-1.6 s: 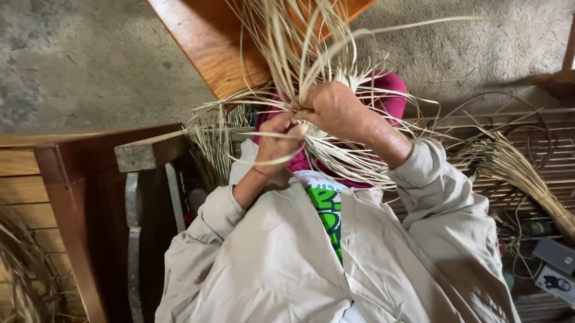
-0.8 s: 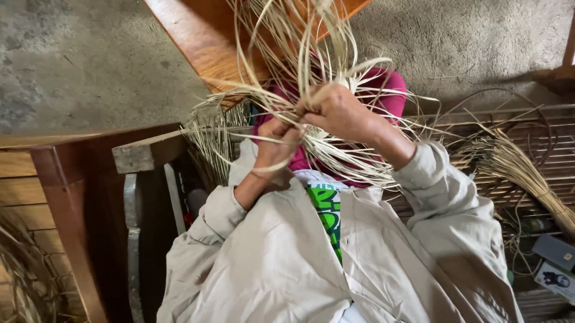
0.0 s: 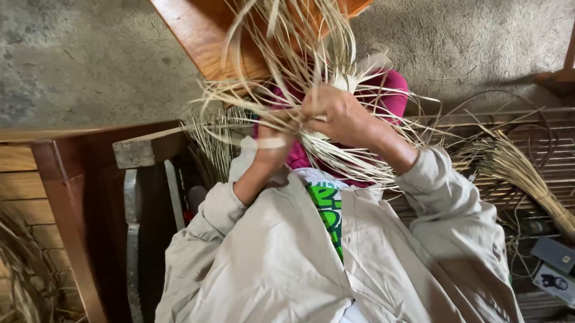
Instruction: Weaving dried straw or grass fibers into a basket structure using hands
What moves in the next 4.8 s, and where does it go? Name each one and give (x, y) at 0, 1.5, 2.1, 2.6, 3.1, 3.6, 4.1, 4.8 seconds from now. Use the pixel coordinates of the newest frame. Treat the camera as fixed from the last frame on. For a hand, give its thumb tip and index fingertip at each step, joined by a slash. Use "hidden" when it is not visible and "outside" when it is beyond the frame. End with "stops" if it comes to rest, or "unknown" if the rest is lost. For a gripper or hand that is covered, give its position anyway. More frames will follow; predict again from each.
left hand: (308, 123)/(304, 124) (309, 124)/(305, 115) (311, 122)/(306, 110) (313, 124)/(310, 112) (311, 113)/(304, 106) (310, 111)/(309, 106) (311, 110)/(308, 111) (222, 74)/(235, 89)
right hand: (299, 122)/(309, 126) (310, 123)/(313, 126) (305, 125)/(305, 125) (303, 113)/(305, 111) (292, 155)/(298, 108) (325, 140)/(336, 86) (400, 107)/(462, 86) (319, 146)/(327, 153)

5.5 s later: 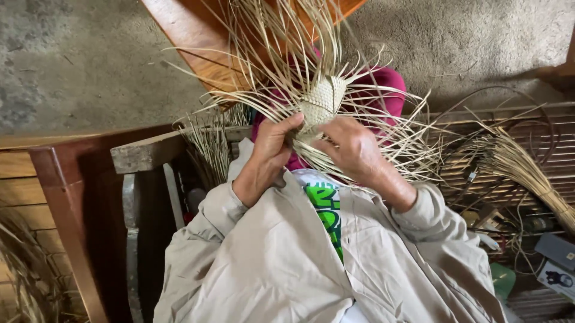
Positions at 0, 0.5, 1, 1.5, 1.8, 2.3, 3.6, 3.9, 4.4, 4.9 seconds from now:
left hand: (303, 117)/(297, 108) (305, 115)/(296, 108) (280, 108)/(286, 117) (291, 128)/(279, 125) (291, 135)/(286, 141) (291, 133)/(290, 135) (294, 131)/(293, 128) (293, 130)/(294, 132) (299, 132)/(298, 133) (299, 131)/(297, 130)
right hand: (309, 144)/(318, 137) (300, 117)/(298, 111) (257, 185)/(242, 169) (304, 172)/(300, 138) (297, 175)/(296, 138) (345, 140)/(347, 108) (279, 120)/(289, 118) (277, 118)/(295, 121) (287, 128)/(303, 131) (288, 122)/(299, 119)

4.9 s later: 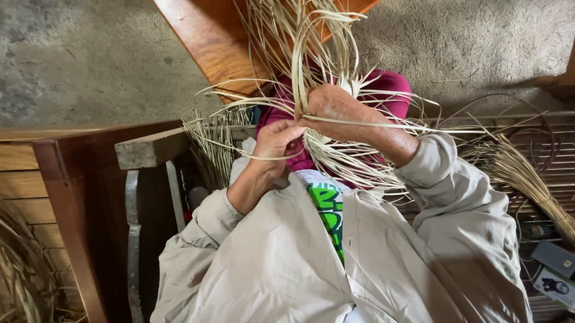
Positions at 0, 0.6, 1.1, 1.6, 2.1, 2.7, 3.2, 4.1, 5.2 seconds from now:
right hand: (294, 120)/(304, 118) (291, 109)/(309, 118) (304, 130)/(303, 130) (297, 122)/(312, 121) (296, 113)/(311, 113) (298, 116)/(308, 117) (301, 109)/(311, 114) (298, 110)/(302, 111) (300, 116)/(301, 112)

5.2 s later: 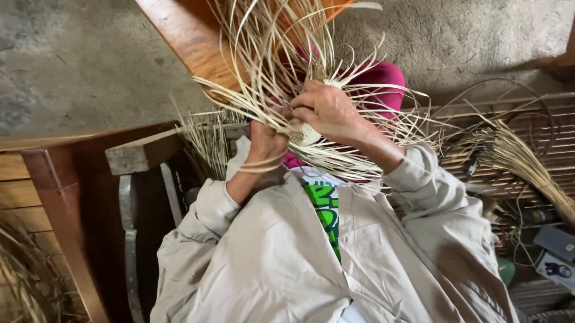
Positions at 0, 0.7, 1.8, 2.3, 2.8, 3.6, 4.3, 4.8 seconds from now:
partly woven straw basket with loose strands: (317, 113) (319, 108) (319, 110) (327, 102) stops
left hand: (293, 122)/(299, 116) (298, 109)/(296, 106) (204, 63)/(217, 77) (311, 109)/(302, 94) (311, 109)/(304, 103) (320, 165)/(318, 163) (293, 122)/(289, 128) (292, 123)/(291, 126)
right hand: (292, 115)/(293, 111) (284, 131)/(292, 83) (319, 145)/(322, 155) (318, 143)/(327, 149) (304, 107)/(297, 101) (319, 137)/(313, 119) (298, 160)/(299, 125) (348, 138)/(345, 131)

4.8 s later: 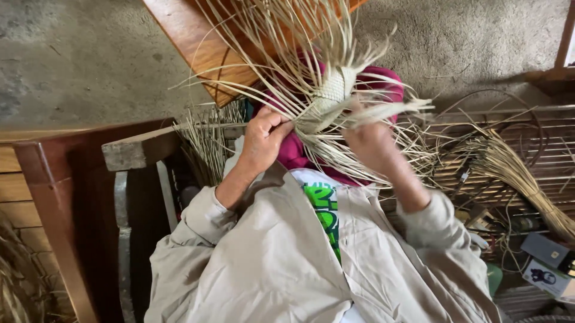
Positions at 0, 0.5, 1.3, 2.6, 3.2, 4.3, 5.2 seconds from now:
left hand: (291, 124)/(290, 127) (292, 125)/(294, 126) (296, 121)/(292, 126) (295, 122)/(294, 121) (301, 121)/(298, 118) (304, 120)/(305, 118) (304, 122)/(305, 120)
right hand: (346, 140)/(343, 133) (288, 116)/(288, 115) (285, 109)/(286, 121) (292, 116)/(298, 112) (296, 107)/(286, 114) (302, 103)/(308, 115) (304, 92)/(308, 101)

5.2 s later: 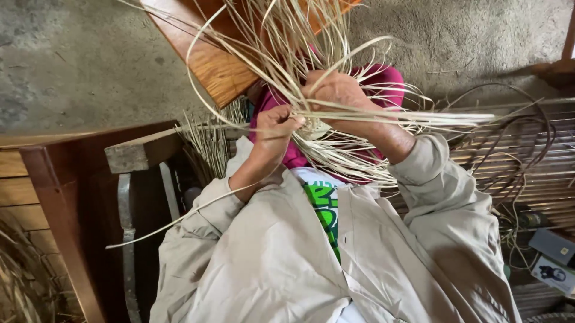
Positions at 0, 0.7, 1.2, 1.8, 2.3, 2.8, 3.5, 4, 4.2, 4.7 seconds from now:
left hand: (305, 120)/(305, 118) (304, 124)/(300, 125) (303, 123)/(304, 119) (307, 119)/(304, 118) (298, 110)/(303, 106) (304, 110)/(303, 109) (311, 108)/(306, 107) (307, 111)/(304, 114) (296, 103)/(293, 109) (269, 92)/(279, 109)
right hand: (305, 90)/(308, 99) (303, 102)/(308, 109) (299, 105)/(301, 108) (306, 109)/(309, 106) (309, 132)/(313, 129) (280, 140)/(287, 94) (330, 117)/(344, 76) (327, 137)/(334, 119) (324, 148)/(332, 150) (321, 145)/(327, 148)

